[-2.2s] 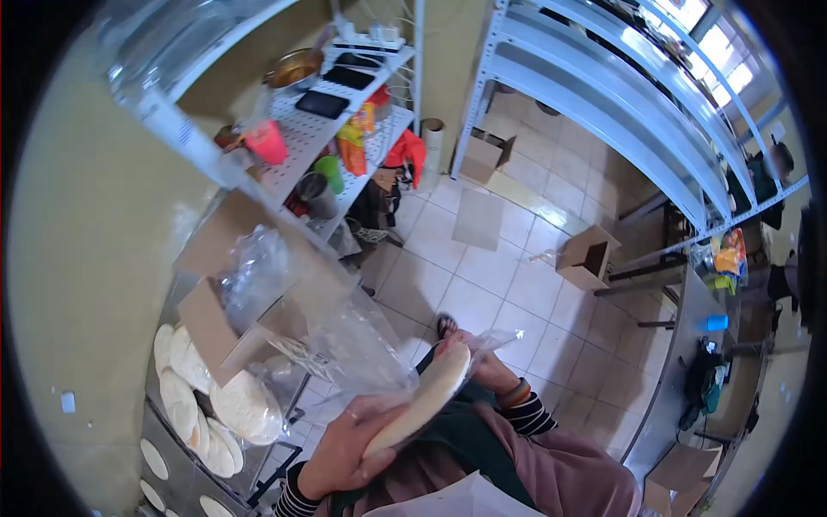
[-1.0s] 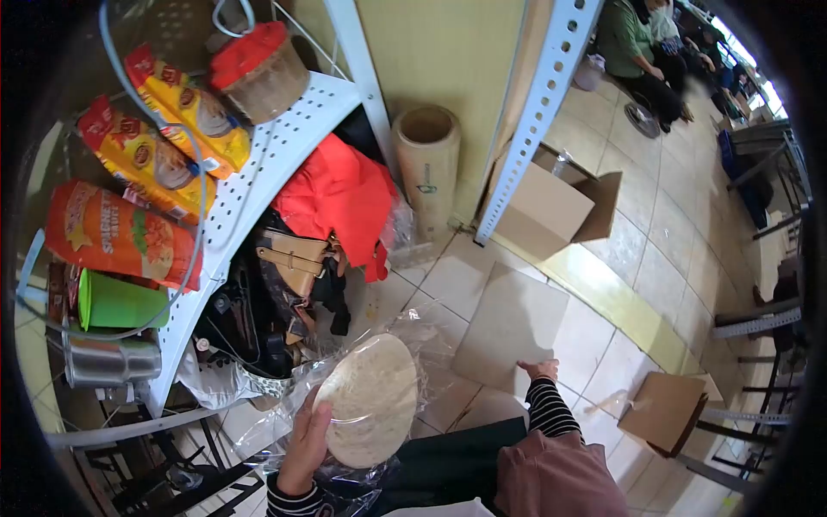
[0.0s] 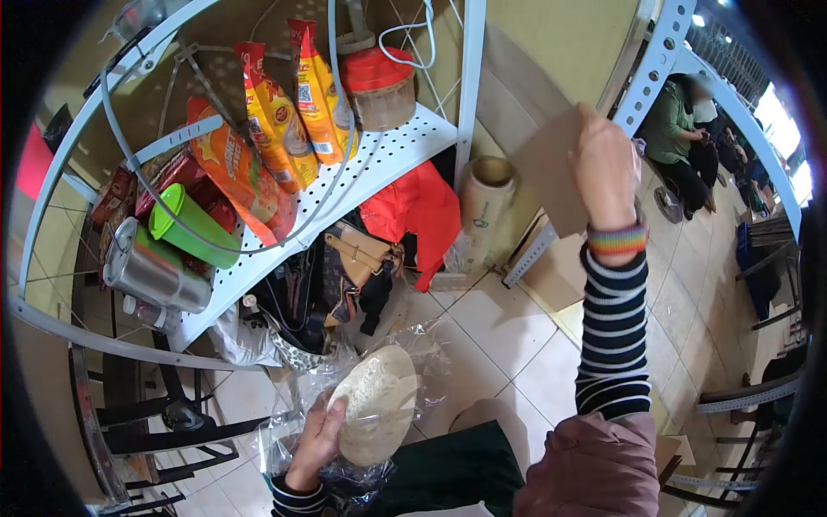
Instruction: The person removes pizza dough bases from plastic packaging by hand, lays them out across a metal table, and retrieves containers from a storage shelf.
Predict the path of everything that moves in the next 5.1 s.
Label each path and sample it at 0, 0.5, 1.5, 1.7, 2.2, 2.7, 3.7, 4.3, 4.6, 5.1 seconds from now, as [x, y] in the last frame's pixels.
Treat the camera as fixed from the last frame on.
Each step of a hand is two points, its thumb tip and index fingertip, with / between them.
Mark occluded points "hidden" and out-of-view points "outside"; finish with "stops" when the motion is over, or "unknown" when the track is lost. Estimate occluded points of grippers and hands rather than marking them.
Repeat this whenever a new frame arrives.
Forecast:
round pizza base: [376, 405] [376, 406] [385, 413] [384, 416] [397, 411] [419, 412] [439, 392] [432, 400] [421, 403] [418, 405]
clear plastic bags: [310, 414] [308, 410] [327, 400] [327, 402] [341, 396] [362, 402] [469, 351] [391, 390] [366, 395] [364, 395]
flat cardboard sheet: [543, 136] [539, 91] [506, 253] [501, 257] [512, 250] [518, 238] [541, 238] hidden hidden hidden
small open cardboard box: [672, 459] [672, 459] [672, 459] [672, 459] [672, 459] [672, 459] [648, 461] [715, 239] [629, 228] [608, 243]
left hand: [340, 399]/[349, 386] [342, 405]/[352, 389] [354, 418]/[353, 400] [352, 419]/[350, 406] [366, 416]/[363, 403] [388, 414]/[381, 400] [407, 372]/[402, 372] [399, 393]/[398, 382] [385, 397]/[391, 385] [387, 399]/[390, 384]
right hand: [579, 139]/[583, 125] [590, 156]/[591, 138] [509, 254]/[510, 250] [502, 256]/[507, 253] [503, 250]/[523, 241] [500, 249]/[514, 237] [646, 478]/[648, 482] [739, 309]/[743, 302] [667, 273]/[670, 272] [639, 268]/[643, 268]

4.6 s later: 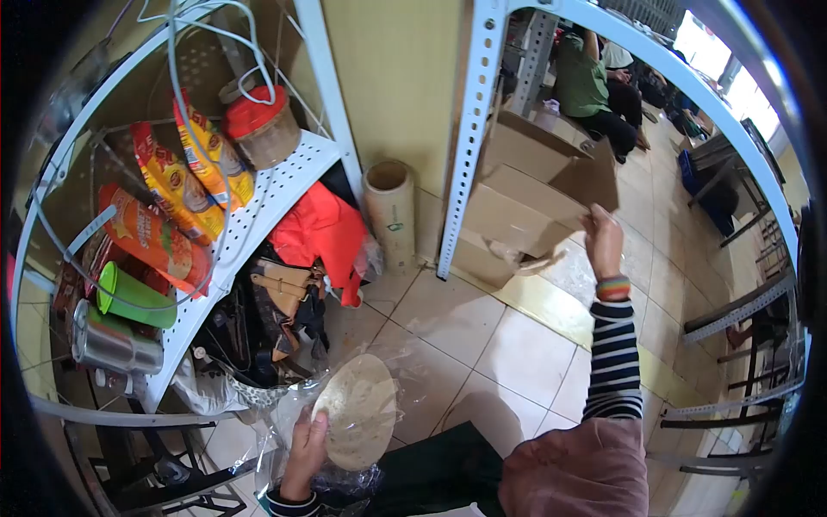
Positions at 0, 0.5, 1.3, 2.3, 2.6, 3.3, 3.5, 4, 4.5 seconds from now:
round pizza base: [357, 411] [355, 413] [385, 396] hidden hidden hidden hidden hidden hidden
clear plastic bags: [304, 414] [302, 414] [346, 379] hidden hidden hidden hidden hidden hidden
small open cardboard box: [536, 187] [517, 209] stops
left hand: [318, 412]/[327, 401] [320, 413]/[325, 399] [363, 391]/[370, 386] unknown
right hand: [587, 219]/[590, 217] [556, 223]/[560, 222] [441, 471]/[438, 455] unknown

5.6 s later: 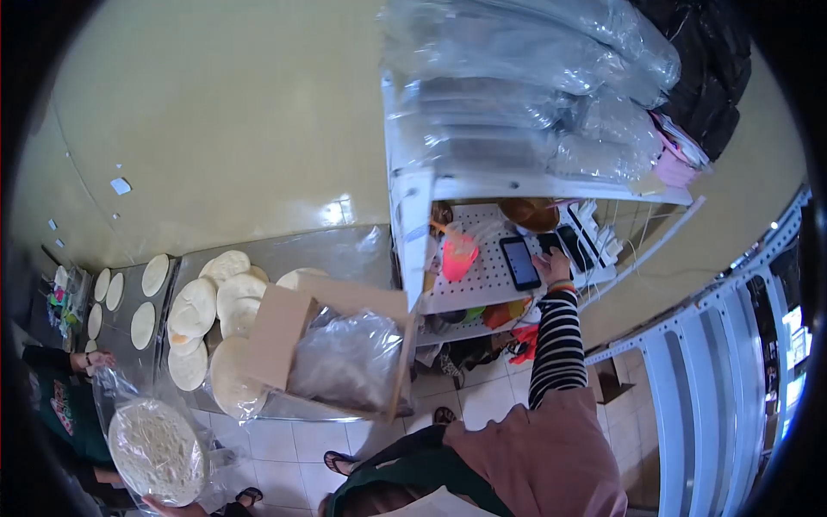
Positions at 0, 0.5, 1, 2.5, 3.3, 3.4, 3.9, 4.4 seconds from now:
round pizza base: [156, 451] [202, 490] [218, 499] outside outside outside outside outside
clear plastic bags: [136, 401] [173, 429] [174, 455] outside outside outside outside outside
metal sauce bowl with spoon: [530, 212] [534, 220] [559, 267] [141, 405] [148, 413] [149, 412] [155, 391] [161, 377]
left hand: [151, 481]/[155, 462] outside outside outside outside outside outside outside
right hand: [552, 248]/[550, 246] [545, 222]/[544, 220] [597, 307]/[595, 289] [149, 386]/[149, 384] [157, 391]/[157, 390] [157, 390]/[157, 390] [167, 374]/[166, 372] [175, 361]/[174, 357]

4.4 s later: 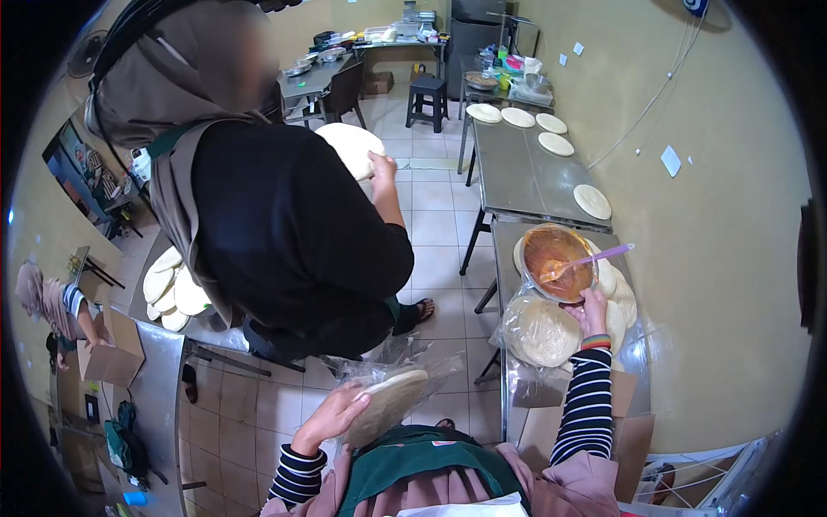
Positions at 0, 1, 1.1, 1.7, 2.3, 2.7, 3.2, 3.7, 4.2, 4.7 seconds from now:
round pizza base: [386, 406] [402, 329] [403, 313] [415, 304] [439, 294] [408, 321] [330, 323] [293, 318] [298, 307] [305, 308]
clear plastic bags: [401, 361] [419, 301] [421, 285] [427, 274] [469, 246] [445, 263] [344, 269] [302, 263] [333, 252] [352, 258]
metal sauce bowl with spoon: [558, 262] [562, 255] [559, 249] [551, 216] hidden hidden hidden hidden hidden hidden
left hand: [370, 398]/[374, 397] [390, 314]/[386, 325] [391, 299]/[387, 310] [406, 289]/[405, 300] [396, 268]/[414, 274] [346, 304]/[372, 302] [284, 305]/[309, 297] [244, 299]/[270, 295] [243, 285]/[271, 284] [250, 277]/[281, 280]
right hand: [584, 290]/[582, 284] [574, 279]/[577, 276] [570, 274]/[573, 271] [566, 239]/[566, 240] [522, 271]/[520, 270] [512, 284]/[509, 280] [432, 260]/[435, 263] [380, 271]/[376, 260] [394, 281]/[403, 267] [411, 305]/[424, 279]

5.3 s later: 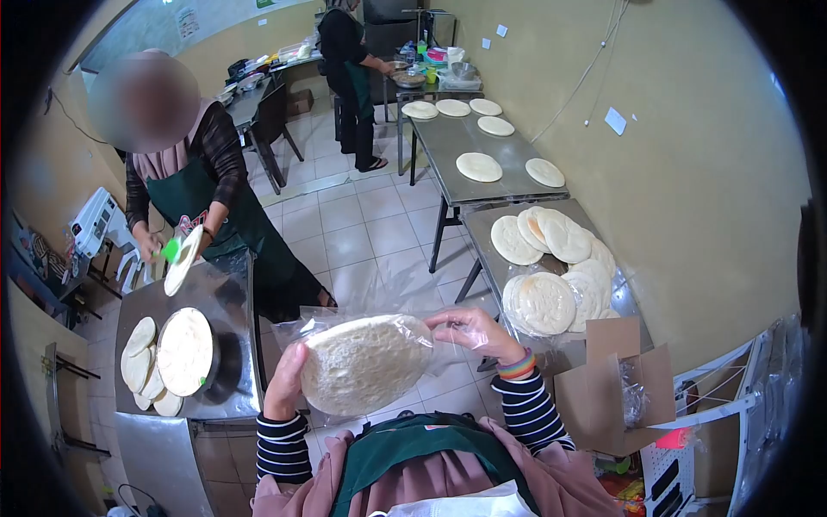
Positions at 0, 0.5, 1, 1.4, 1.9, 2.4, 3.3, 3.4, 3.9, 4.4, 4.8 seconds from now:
round pizza base: [366, 363] [445, 326] [550, 225] [549, 244] stops
clear plastic bags: [355, 317] [377, 316] [423, 287] [429, 284] [409, 304] [448, 286] outside outside outside outside outside
round pizza base: [541, 304] [541, 304] [541, 304] [547, 301] [535, 272] [486, 336] outside outside outside outside outside
left hand: [300, 343]/[331, 338] [342, 300]/[375, 310] [388, 290]/[387, 288] [389, 297]/[384, 283] [384, 308]/[390, 295] [391, 320]/[440, 307] outside outside outside [625, 493]/outside [604, 508]/[587, 516]
right hand: [438, 346]/[425, 318] [495, 319]/[488, 302] [559, 232]/[565, 218] [519, 311]/[520, 305] [598, 268]/[593, 266] [565, 353]/[561, 344] outside outside outside outside outside

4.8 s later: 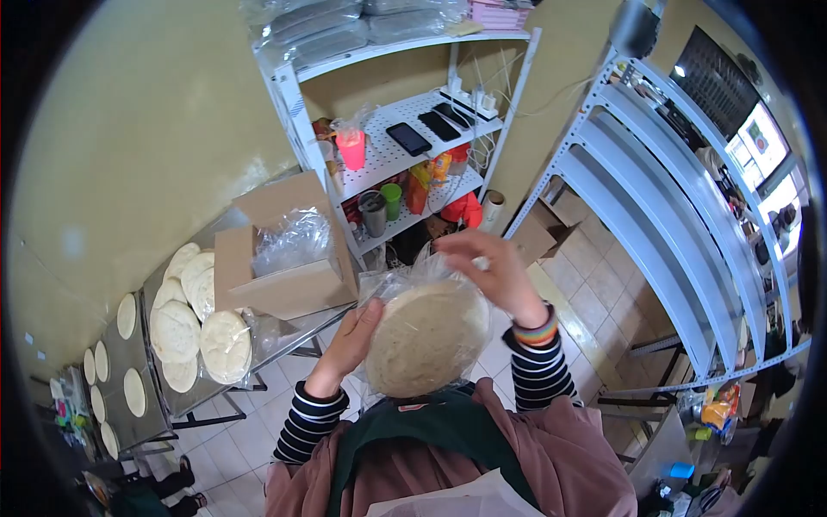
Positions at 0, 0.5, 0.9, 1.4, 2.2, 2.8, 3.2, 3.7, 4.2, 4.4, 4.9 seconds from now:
clear plastic bags: [407, 275] [374, 267] [298, 298] [254, 405] [191, 489] [190, 481] [186, 470] [180, 449] [223, 473] [234, 483] [258, 508]
round pizza base: [425, 339] [390, 340] [354, 348] [338, 433] [276, 487] [207, 380] [168, 317] stops
round pizza base: [226, 346] [226, 346] [226, 346] [226, 346] [226, 346] [226, 346] [226, 346] [226, 346] [224, 347] [199, 345] [221, 453]
left hand: [378, 303]/[401, 306] [314, 319]/[347, 318] [285, 388]/[305, 365] [271, 500]/[279, 475] outside [189, 511]/[197, 495] [186, 491]/[193, 483] [190, 460]/[183, 462] [237, 498]/[216, 483] [251, 507]/[233, 490] outside/[223, 507]
right hand: [452, 259]/[448, 250] [440, 265]/[441, 262] [401, 257]/[398, 247] [324, 332]/[321, 326] [236, 442]/[227, 442] [168, 363]/[165, 360] [142, 371]/[131, 364] [181, 440]/[158, 430] [229, 367]/[227, 366] [197, 356]/[199, 354] [196, 416]/[194, 425]

